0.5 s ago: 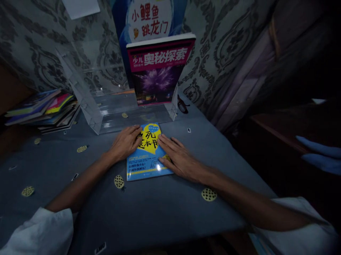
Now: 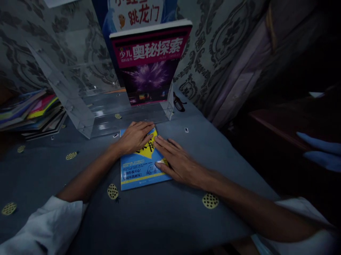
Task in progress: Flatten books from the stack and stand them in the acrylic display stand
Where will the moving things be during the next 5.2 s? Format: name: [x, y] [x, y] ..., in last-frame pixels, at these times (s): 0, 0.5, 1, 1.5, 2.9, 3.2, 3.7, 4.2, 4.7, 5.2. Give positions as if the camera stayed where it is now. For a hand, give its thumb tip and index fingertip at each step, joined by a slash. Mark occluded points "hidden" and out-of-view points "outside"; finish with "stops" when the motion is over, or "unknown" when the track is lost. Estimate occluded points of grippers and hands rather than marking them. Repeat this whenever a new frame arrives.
left hand: [152, 135]/[155, 127] [152, 137]/[158, 131] [154, 147]/[161, 140] [154, 152]/[162, 143] [156, 166]/[165, 158] [159, 177]/[168, 168] [155, 193]/[168, 179] [136, 203]/[151, 188] [122, 212]/[134, 192] [124, 209]/[137, 192]
right hand: [154, 165]/[149, 143] [155, 165]/[149, 144] [157, 166]/[151, 147] [160, 170]/[153, 151] [168, 179]/[157, 165] [174, 187]/[161, 175] [177, 191]/[163, 181] [177, 190]/[162, 181] [146, 208]/[132, 192] [126, 185]/[116, 176]

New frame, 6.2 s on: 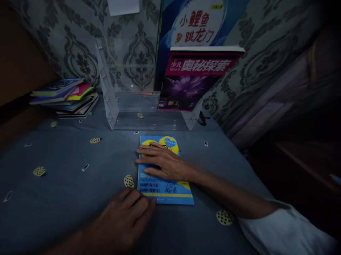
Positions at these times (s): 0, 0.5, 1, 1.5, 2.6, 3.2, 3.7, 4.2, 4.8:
left hand: [145, 213]/[156, 204] [160, 179]/[160, 180] [160, 178]/[159, 181] [156, 163]/[156, 146] [169, 152]/[171, 139] [175, 170]/[179, 152] [181, 208]/[185, 173] [181, 210]/[184, 177] [175, 194]/[177, 167]
right hand: [143, 172]/[135, 163] [146, 167]/[136, 159] [149, 151]/[143, 141] [163, 144]/[156, 136] [178, 162]/[169, 149] [181, 169]/[173, 156] [187, 199]/[178, 179] [187, 202]/[176, 182] [175, 174]/[170, 156]

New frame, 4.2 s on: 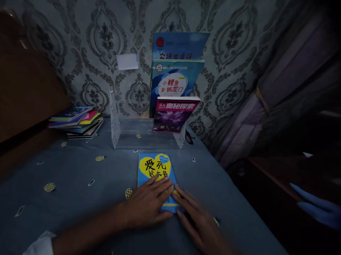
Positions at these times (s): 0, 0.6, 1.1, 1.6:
left hand: [174, 218]/[176, 189] [169, 203]/[170, 180] [151, 171]/[145, 157] [150, 154]/[149, 153]
right hand: [180, 213]/[170, 194] [169, 187]/[165, 172] [160, 169]/[159, 157] [161, 170]/[161, 156]

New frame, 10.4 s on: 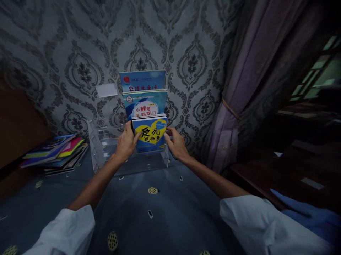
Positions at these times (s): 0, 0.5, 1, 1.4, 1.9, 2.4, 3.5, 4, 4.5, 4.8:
blue book with Earth cover: [51, 145] [51, 145] [51, 145] [51, 145] [51, 145] [51, 145] [57, 141] [54, 147] [52, 162] [63, 207]
left hand: [139, 132]/[134, 122] [138, 133]/[135, 131] [137, 132]/[134, 130] [136, 132]/[135, 131] [136, 135]/[135, 133] [103, 148]/[104, 144] [54, 150]/[52, 152] [52, 155]/[52, 150] [45, 174]/[57, 162] [54, 238]/[68, 209]
right hand: [165, 134]/[163, 129] [165, 134]/[160, 131] [165, 134]/[160, 132] [165, 135]/[160, 130] [165, 138]/[162, 131] [161, 155]/[159, 146] [142, 184]/[141, 185] [143, 184]/[141, 185] [141, 184]/[140, 186] [142, 186]/[139, 187]

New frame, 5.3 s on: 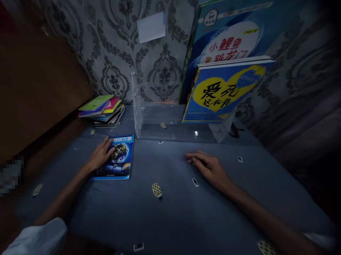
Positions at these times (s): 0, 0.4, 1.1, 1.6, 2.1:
blue book with Earth cover: [116, 157] [124, 172] [177, 179] stops
left hand: [115, 148]/[113, 139] [122, 162]/[122, 149] [168, 165]/[163, 151] [157, 153]/[159, 153] [157, 155]/[160, 154]

